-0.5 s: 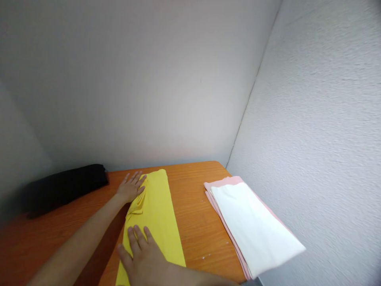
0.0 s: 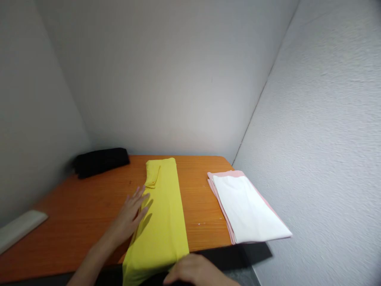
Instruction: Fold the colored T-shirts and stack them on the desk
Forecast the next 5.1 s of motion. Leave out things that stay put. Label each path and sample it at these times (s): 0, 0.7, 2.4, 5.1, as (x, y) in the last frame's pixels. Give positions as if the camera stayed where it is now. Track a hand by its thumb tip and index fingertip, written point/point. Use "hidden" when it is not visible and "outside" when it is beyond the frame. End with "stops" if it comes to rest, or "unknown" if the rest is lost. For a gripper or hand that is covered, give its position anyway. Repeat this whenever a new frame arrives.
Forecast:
yellow T-shirt: (160, 218) (150, 232) (180, 213) (236, 189)
left hand: (145, 208)/(149, 194) (120, 270)/(135, 258) (174, 185)/(168, 186) unknown
right hand: outside/(166, 279) (191, 252)/(178, 246) (196, 208)/(197, 206) (221, 200)/(224, 186)

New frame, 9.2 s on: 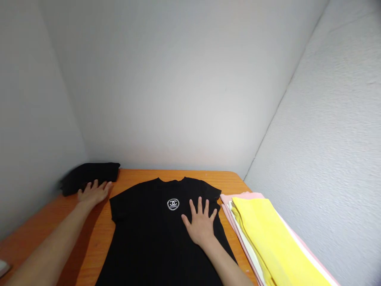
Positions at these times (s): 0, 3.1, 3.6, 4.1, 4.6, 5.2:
black T-shirt with round white logo: hidden (147, 272) (151, 258) (159, 251) (156, 240) (155, 240)

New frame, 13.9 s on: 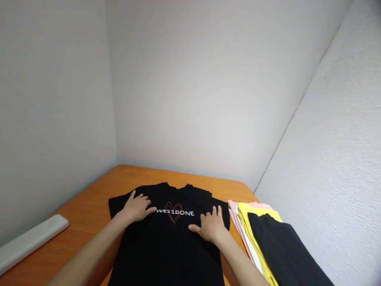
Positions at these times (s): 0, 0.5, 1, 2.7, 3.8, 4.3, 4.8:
black T-shirt with heart and lettering: (170, 237) (171, 233) (171, 231) (164, 250) (146, 257) (151, 259) (168, 252)
left hand: (157, 205)/(153, 203) (170, 197)/(167, 187) (170, 199)/(173, 191) outside outside unknown
right hand: (190, 221)/(202, 213) (186, 199)/(191, 190) (180, 196)/(180, 187) (210, 205)/(211, 202) (156, 199)/(160, 199) (135, 193)/(135, 196) (163, 227)/(175, 207)

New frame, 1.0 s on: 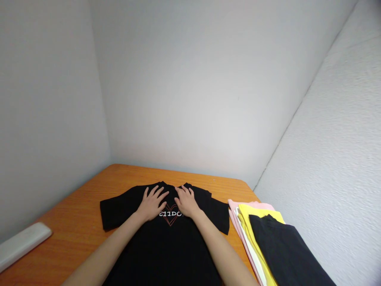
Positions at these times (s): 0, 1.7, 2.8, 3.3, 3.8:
black T-shirt with heart and lettering: (167, 238) (158, 262) (137, 273) (142, 275) (162, 265)
left hand: (166, 203)/(169, 194) outside outside unknown
right hand: (176, 199)/(176, 189) (209, 208)/(210, 205) (149, 204)/(154, 203) (125, 199)/(125, 202) (157, 237)/(171, 212)

